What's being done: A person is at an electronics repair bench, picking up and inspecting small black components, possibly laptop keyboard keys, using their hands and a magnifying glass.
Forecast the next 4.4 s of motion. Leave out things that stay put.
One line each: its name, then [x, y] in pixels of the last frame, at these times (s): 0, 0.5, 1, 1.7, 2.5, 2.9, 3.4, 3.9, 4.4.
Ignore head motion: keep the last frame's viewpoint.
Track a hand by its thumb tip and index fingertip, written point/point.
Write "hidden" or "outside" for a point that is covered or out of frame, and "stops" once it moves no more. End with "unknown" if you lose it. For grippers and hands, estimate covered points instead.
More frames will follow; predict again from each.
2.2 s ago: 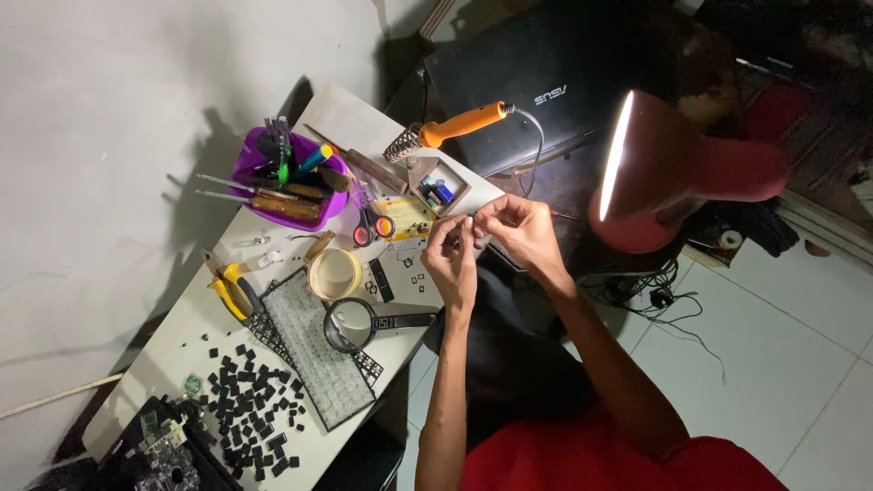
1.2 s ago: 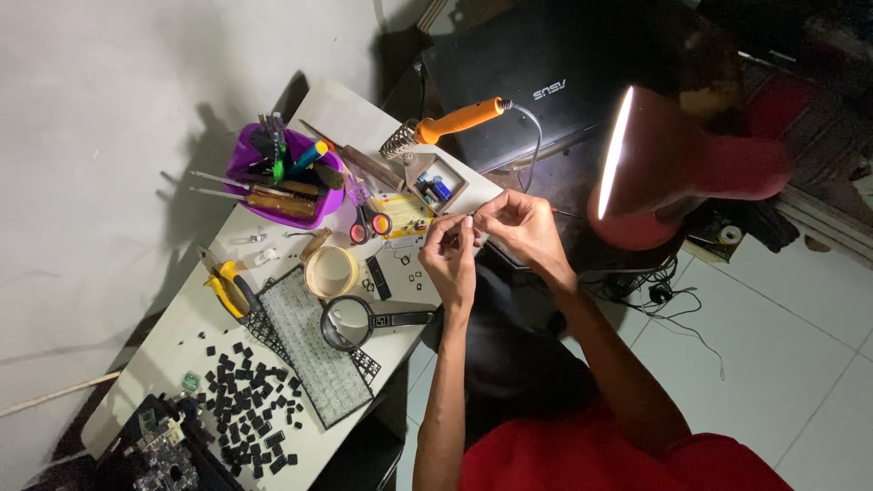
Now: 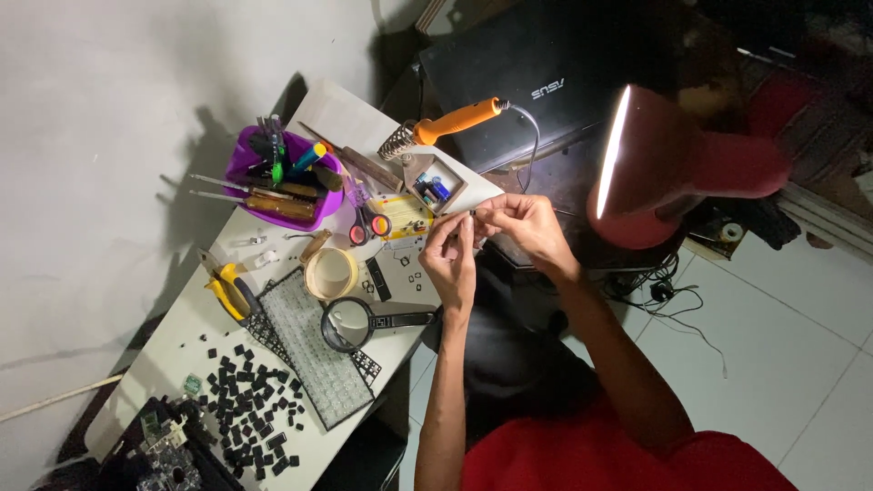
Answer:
right hand: [477, 217]/[473, 211] [480, 214]/[474, 212] [477, 217]/[472, 214] [466, 221]/[463, 218] [466, 224]/[462, 223] [468, 223]/[469, 217] [466, 221]/[465, 229] [466, 227]/[465, 231] [469, 216]/[466, 221]

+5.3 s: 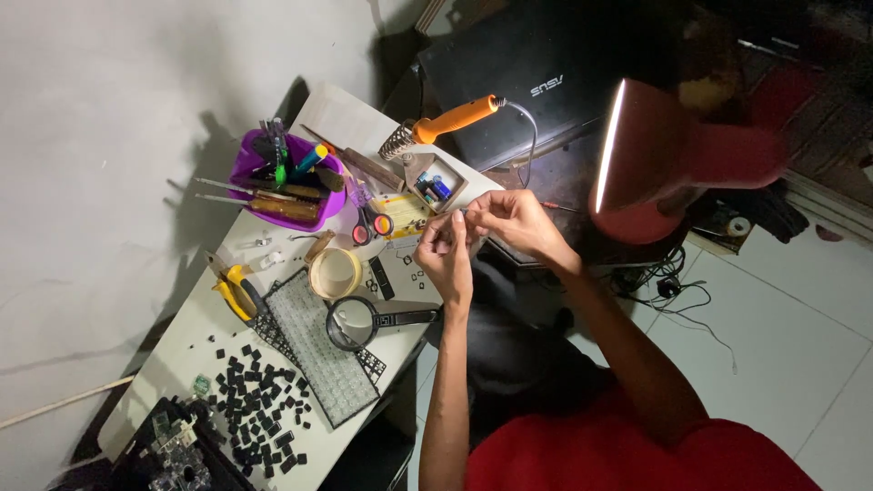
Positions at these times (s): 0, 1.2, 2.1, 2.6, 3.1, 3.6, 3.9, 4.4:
left hand: [457, 210]/[461, 215] [460, 214]/[461, 211] [459, 213]/[461, 207] [462, 216]/[467, 206] [459, 214]/[463, 205] [459, 208]/[459, 194] [457, 204]/[458, 182] [453, 211]/[453, 184]
right hand: [467, 220]/[465, 221] [464, 219]/[464, 223] [469, 216]/[465, 220] [470, 217]/[465, 223] [471, 214]/[465, 220] [482, 215]/[473, 217] [486, 229]/[485, 214] [489, 234]/[486, 213]

